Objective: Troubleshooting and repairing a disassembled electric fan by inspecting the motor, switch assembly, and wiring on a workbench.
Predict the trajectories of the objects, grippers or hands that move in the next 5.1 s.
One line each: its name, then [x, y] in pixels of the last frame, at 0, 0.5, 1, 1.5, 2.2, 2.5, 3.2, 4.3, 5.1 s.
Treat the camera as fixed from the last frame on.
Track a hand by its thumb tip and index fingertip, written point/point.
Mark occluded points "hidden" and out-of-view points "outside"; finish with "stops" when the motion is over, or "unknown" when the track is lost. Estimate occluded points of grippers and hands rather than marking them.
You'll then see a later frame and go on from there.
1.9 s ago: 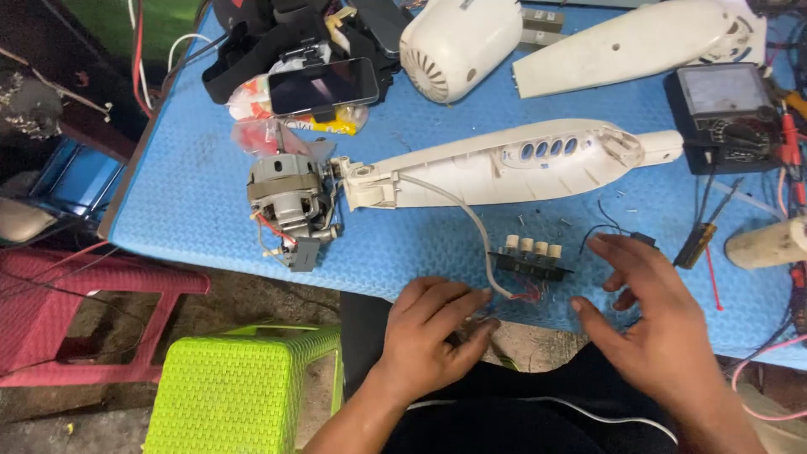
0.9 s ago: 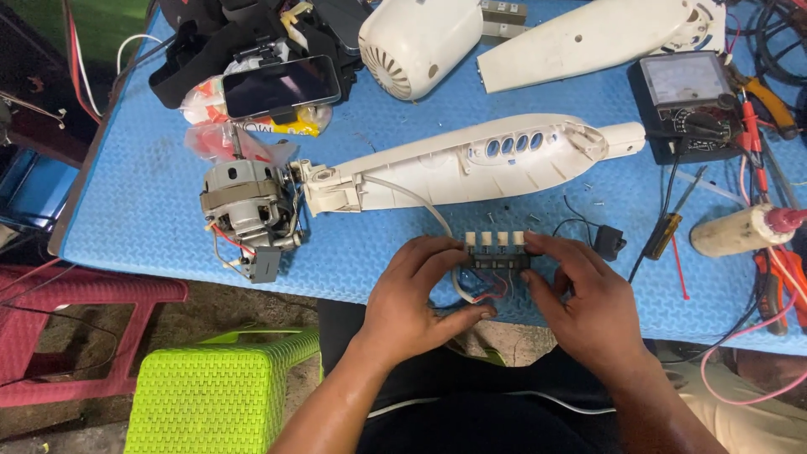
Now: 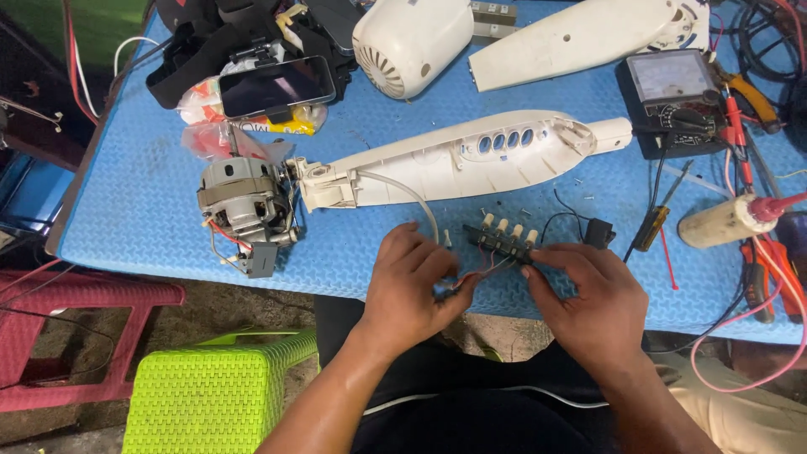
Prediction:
black four-button fan switch: [503, 242] [511, 244] [510, 245] [512, 254] [500, 259] [502, 260] [509, 261] [511, 260] [508, 266]
left hand: [474, 278]/[455, 279] [504, 296]/[495, 245] [474, 283]/[496, 234] [507, 366]/[490, 228] [486, 272]/[483, 246] [479, 277]/[471, 251] [479, 271]/[474, 251] [478, 275]/[471, 258] [479, 274]/[477, 258]
right hand: [533, 264]/[536, 250] [536, 271]/[538, 260] [541, 285]/[558, 238] [536, 279]/[548, 242] [537, 257]/[516, 238] [534, 258]/[517, 245] [557, 248]/[526, 242] [526, 260]/[522, 225] [516, 279]/[526, 229]

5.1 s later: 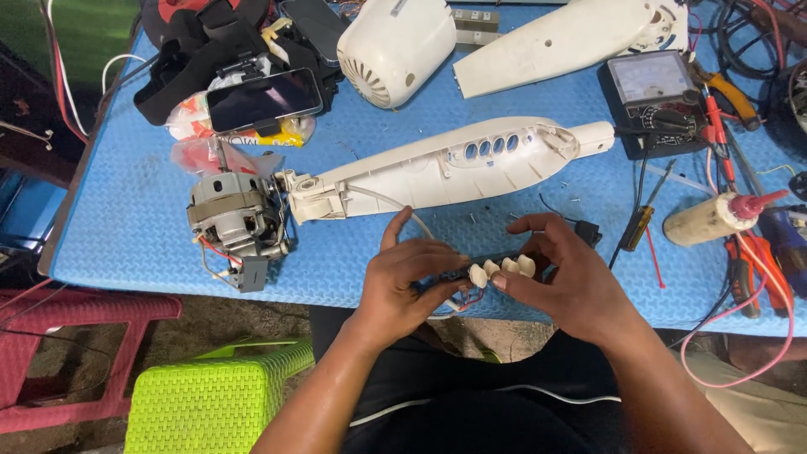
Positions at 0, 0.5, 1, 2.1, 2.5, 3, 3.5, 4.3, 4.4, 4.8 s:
left hand: [468, 278]/[465, 262] [464, 273]/[461, 254] [465, 264]/[464, 245] [454, 248]/[463, 239] [496, 268]/[465, 232] [479, 283]/[478, 253] [478, 283]/[471, 260] [478, 284]/[473, 261] stops
right hand: [504, 281]/[513, 231] [534, 259]/[519, 230] [530, 279]/[519, 247] [545, 258]/[515, 248] [538, 259]/[525, 241] [521, 259]/[518, 239] [540, 258]/[526, 237] [521, 262]/[528, 225] [538, 256]/[524, 234] [547, 259]/[534, 232]

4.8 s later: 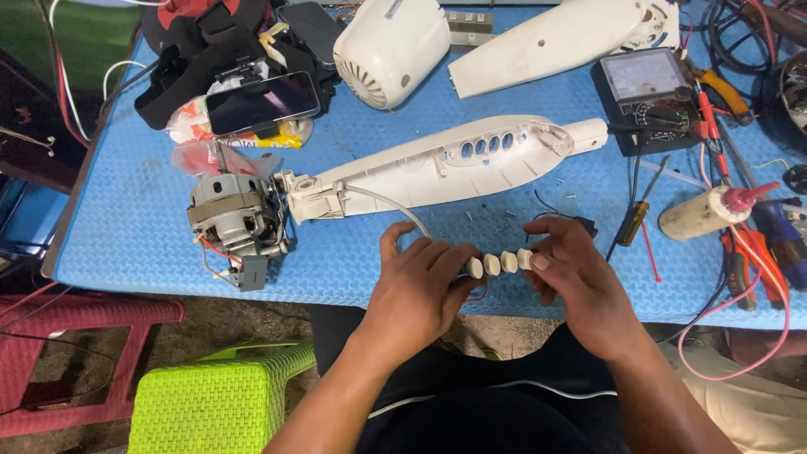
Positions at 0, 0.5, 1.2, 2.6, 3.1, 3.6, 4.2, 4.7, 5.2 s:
black four-button fan switch: [498, 264] [499, 264] [491, 256] [497, 246] [498, 246] [496, 247] [482, 257] [489, 244] [496, 244]
grey power cord with plug: [504, 385] [504, 385] [504, 385] [396, 310] [398, 312] [395, 310] [372, 319] [374, 306] [379, 384]
left hand: [478, 279]/[476, 257] [476, 274]/[475, 262] [474, 273]/[466, 246] [357, 310]/[341, 307] [338, 303]/[335, 305] [346, 298]/[331, 299] [319, 308]/[318, 303] [307, 320]/[308, 312] [324, 433]/[317, 429]
right hand: [544, 255]/[532, 229] [506, 274]/[530, 218] [525, 285]/[522, 233] [533, 272]/[536, 232] [535, 272]/[534, 239] [538, 263]/[538, 232] [525, 286]/[525, 251] [516, 267]/[524, 252] [576, 314]/[581, 291]

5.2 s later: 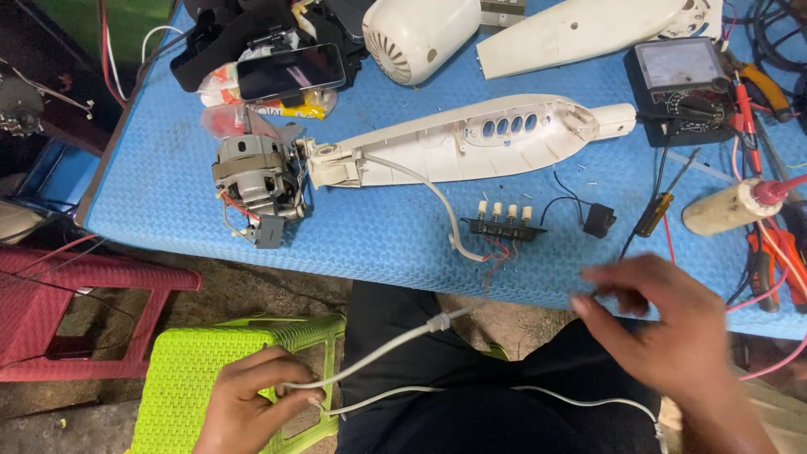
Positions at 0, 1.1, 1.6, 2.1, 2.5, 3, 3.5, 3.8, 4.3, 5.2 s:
grey power cord with plug: [378, 353] [422, 313] [427, 312] [421, 308] [369, 300] [416, 279] [412, 294] [419, 318] [436, 311] [429, 298]
left hand: [322, 393]/[316, 389] outside/[634, 452] [626, 434]/[625, 440] [580, 366]/[593, 371] [505, 325]/[515, 308] [411, 297]/[414, 277] [269, 275]/[242, 247] [247, 279]/[216, 254] [201, 217]/[165, 210] [471, 252]/[484, 220]
right hand: [581, 298]/[588, 276] outside unknown

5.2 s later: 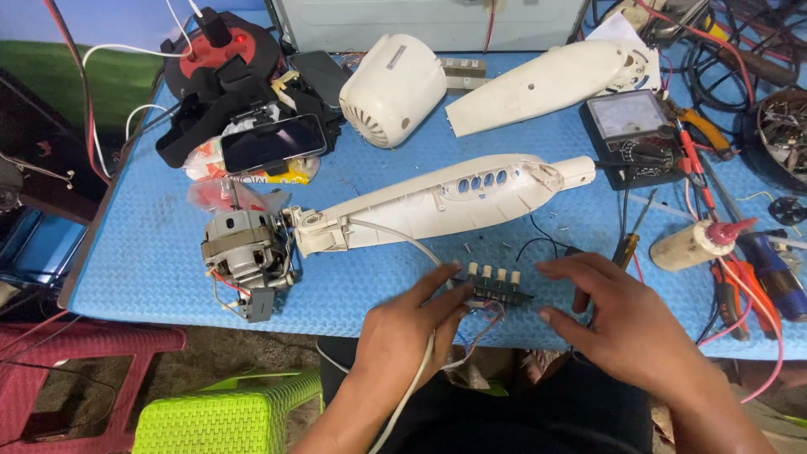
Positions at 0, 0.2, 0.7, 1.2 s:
left hand: [459, 311]/[468, 278] [466, 320]/[463, 292] [461, 322]/[453, 305] [462, 316]/[453, 301]
right hand: [547, 313]/[538, 273] [516, 322]/[508, 252] [508, 316]/[500, 269] [512, 310]/[500, 268]

